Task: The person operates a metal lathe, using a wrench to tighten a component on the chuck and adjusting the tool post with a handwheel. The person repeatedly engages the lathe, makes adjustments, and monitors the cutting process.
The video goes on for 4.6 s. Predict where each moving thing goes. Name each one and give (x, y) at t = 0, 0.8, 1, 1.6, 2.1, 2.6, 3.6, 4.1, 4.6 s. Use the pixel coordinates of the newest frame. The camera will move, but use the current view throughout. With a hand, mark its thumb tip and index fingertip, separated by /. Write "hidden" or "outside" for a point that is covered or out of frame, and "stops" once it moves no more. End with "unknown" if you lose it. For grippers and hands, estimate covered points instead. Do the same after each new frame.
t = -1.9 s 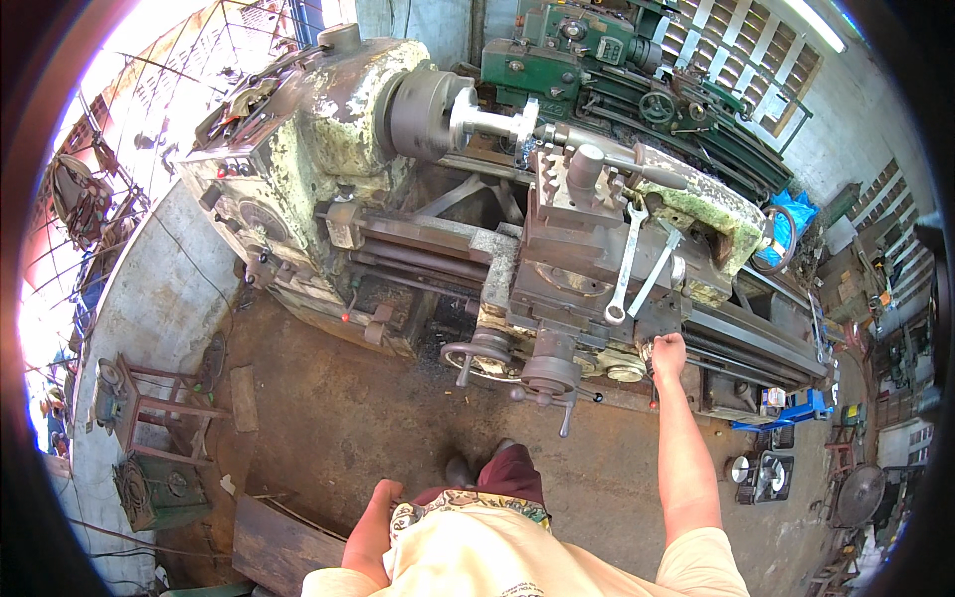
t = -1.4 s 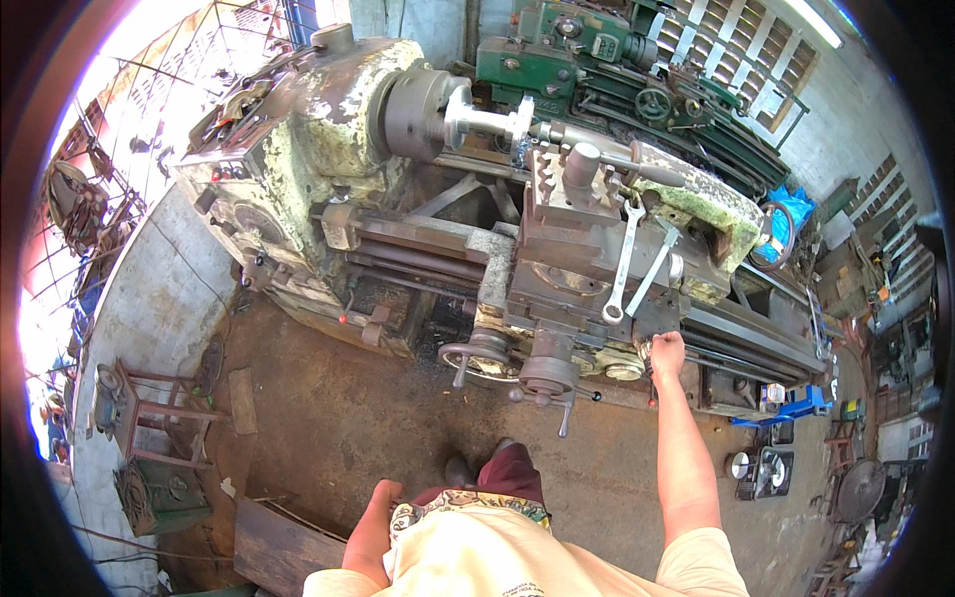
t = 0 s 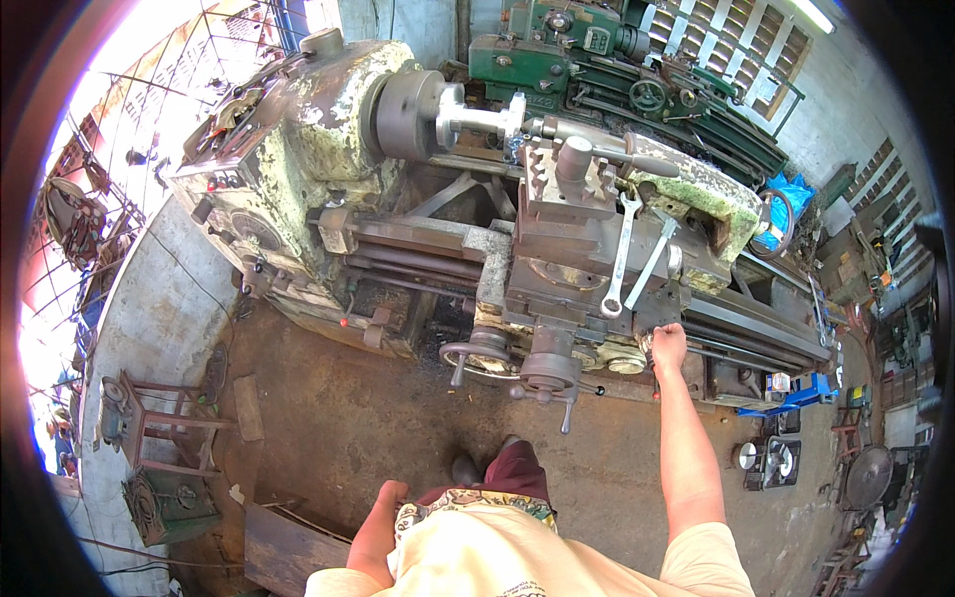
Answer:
left hand: (407, 490)/(407, 499) (408, 489)/(407, 498) (408, 488)/(407, 497) (411, 491)/(407, 497) (409, 491)/(406, 495) (408, 492)/(407, 497) (418, 478)/(413, 483) (445, 367)/(427, 361) (474, 347)/(432, 359)

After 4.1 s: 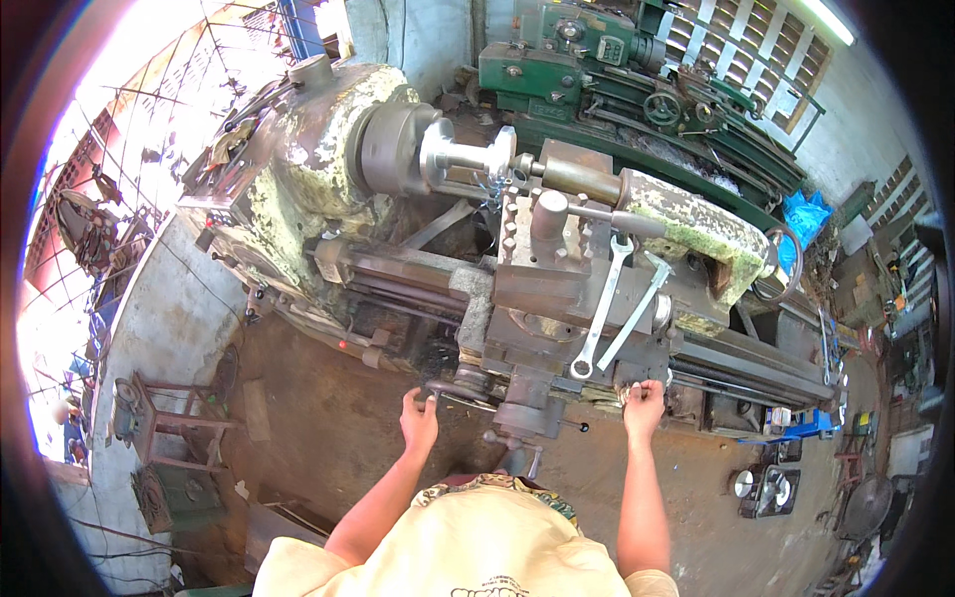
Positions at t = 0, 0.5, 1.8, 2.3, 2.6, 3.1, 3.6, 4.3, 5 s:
left hand: (430, 400)/(415, 392) (459, 382)/(421, 389) (454, 381)/(420, 389) (451, 379)/(421, 388) (446, 379)/(421, 386) (443, 381)/(429, 385) (451, 379)/(440, 386) stops
right hand: (637, 386)/(642, 388) (636, 387)/(639, 390) (591, 421)/(587, 423) (576, 447)/(573, 445) (576, 488)/(571, 490) (575, 475)/(570, 474) (587, 427)/(582, 425) stops

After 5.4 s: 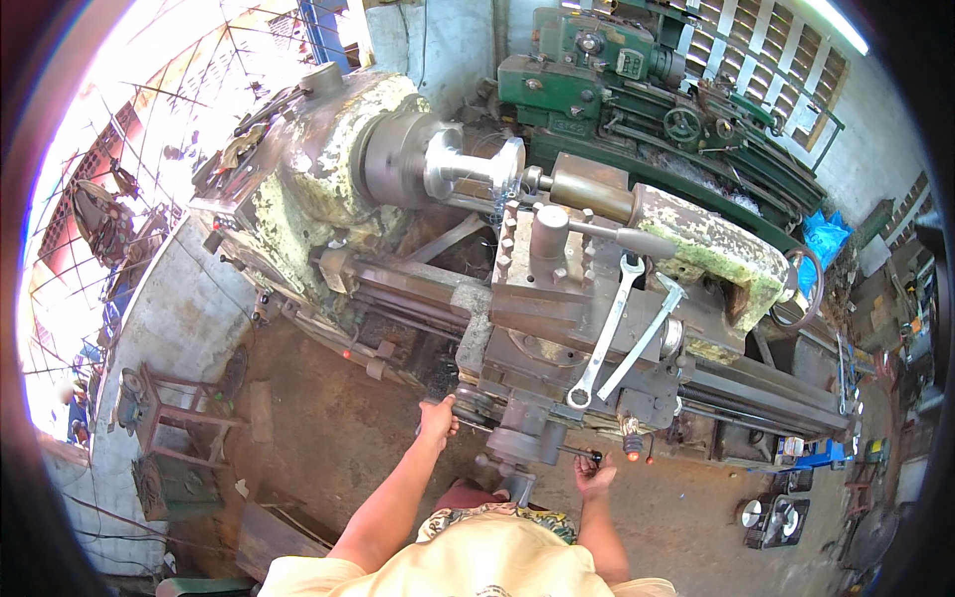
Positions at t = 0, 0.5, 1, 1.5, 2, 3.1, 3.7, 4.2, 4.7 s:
large carriage handwheel: (463, 418) (466, 418) (462, 418) (462, 418) (462, 418) (461, 416) (472, 432) (471, 436) (469, 417)
left hand: (453, 397)/(439, 405) (453, 399)/(442, 404) (451, 399)/(437, 404) (450, 400)/(442, 405) (450, 400)/(439, 404) (437, 395)/(432, 413) (515, 472)/(511, 460) (500, 450)/(496, 441) (465, 436)/(459, 444)
right hand: (606, 455)/(594, 454) (613, 474)/(602, 473) (592, 477)/(586, 477) (586, 479)/(581, 478) (580, 478)/(576, 478) (569, 473)/(564, 473) (519, 460)/(535, 455) (524, 466)/(554, 460) (583, 422)/(591, 425)

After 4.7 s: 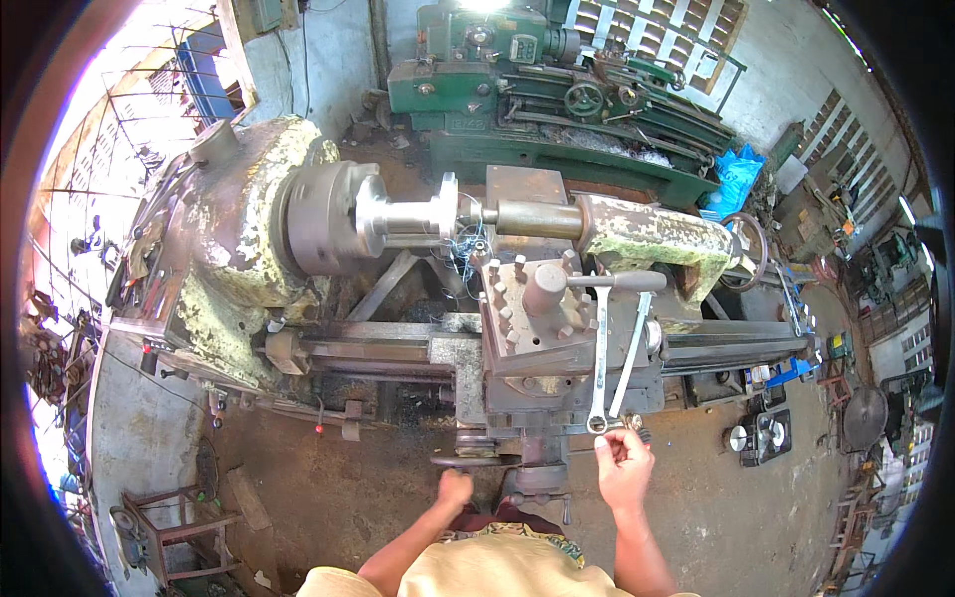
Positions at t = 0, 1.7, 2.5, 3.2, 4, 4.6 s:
silver combination wrench: (601, 355) (563, 441) (470, 320) (474, 354) (474, 317) (471, 327)
left hand: (468, 473)/(465, 481) (530, 476)/(526, 487) (374, 524)/(379, 530) (385, 495)/(387, 502) (392, 503)/(392, 513) (389, 506)/(393, 510)
right hand: (597, 444)/(604, 443) (549, 520)/(552, 488) (461, 384)/(468, 352) (468, 402)/(470, 371) (468, 359)/(458, 339) (466, 363)/(457, 345)

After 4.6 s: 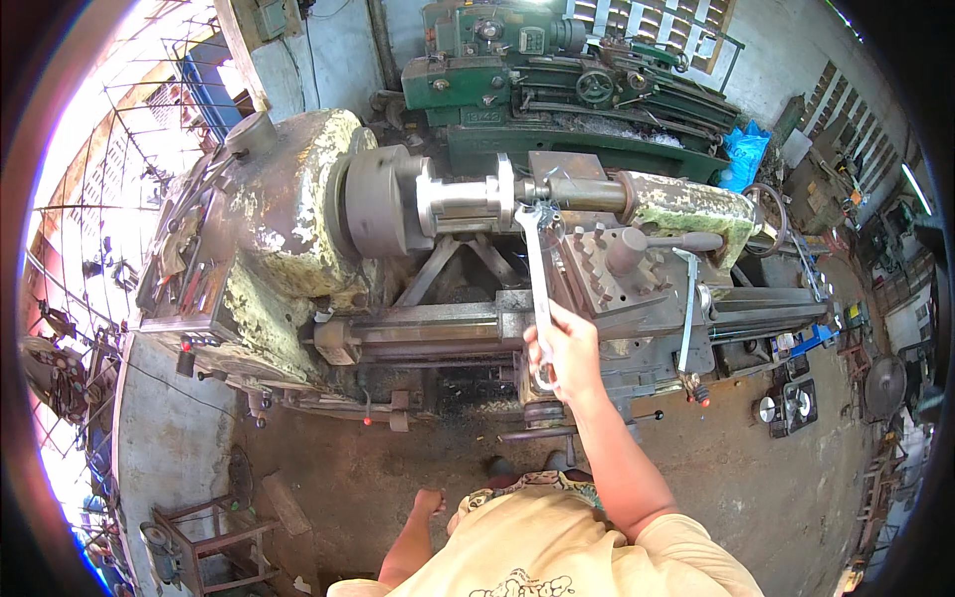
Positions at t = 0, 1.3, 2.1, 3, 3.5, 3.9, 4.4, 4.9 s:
silver combination wrench: (539, 294) (531, 279) (536, 310) (535, 341) (533, 304) (529, 306) (512, 324) (502, 346)
right hand: (541, 326)/(530, 310) (530, 306)/(521, 288) (535, 348)/(538, 317) (537, 384)/(538, 353) (527, 338)/(528, 309) (527, 335)/(521, 309) (517, 350)/(510, 339) (496, 382)/(502, 354)

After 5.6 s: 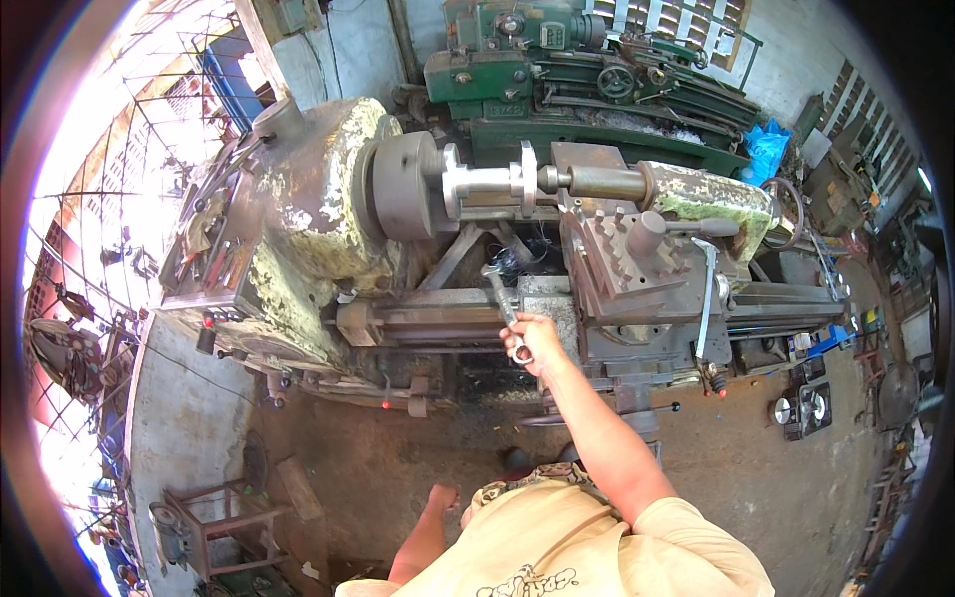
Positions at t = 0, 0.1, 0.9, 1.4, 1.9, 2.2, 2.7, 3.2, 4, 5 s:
silver combination wrench: (506, 310) (494, 326) (534, 346) (533, 289) (506, 313) (515, 283) (490, 288) (523, 259) (514, 278) (507, 295)
left hand: (459, 489)/(459, 497) (461, 484)/(462, 493) (462, 495)/(463, 501) (463, 477)/(464, 482) (458, 508)/(461, 512) (452, 495)/(454, 497) (460, 546)/(463, 547) (435, 489)/(434, 489) (435, 510)/(436, 511) (437, 520)/(438, 522)
right hand: (512, 324)/(507, 319) (499, 338)/(493, 334) (537, 378)/(532, 354) (531, 299)/(530, 293) (508, 327)/(502, 321) (511, 292)/(511, 287) (495, 286)/(491, 287) (524, 267)/(521, 263) (516, 280)/(515, 278) (513, 293)/(509, 292)

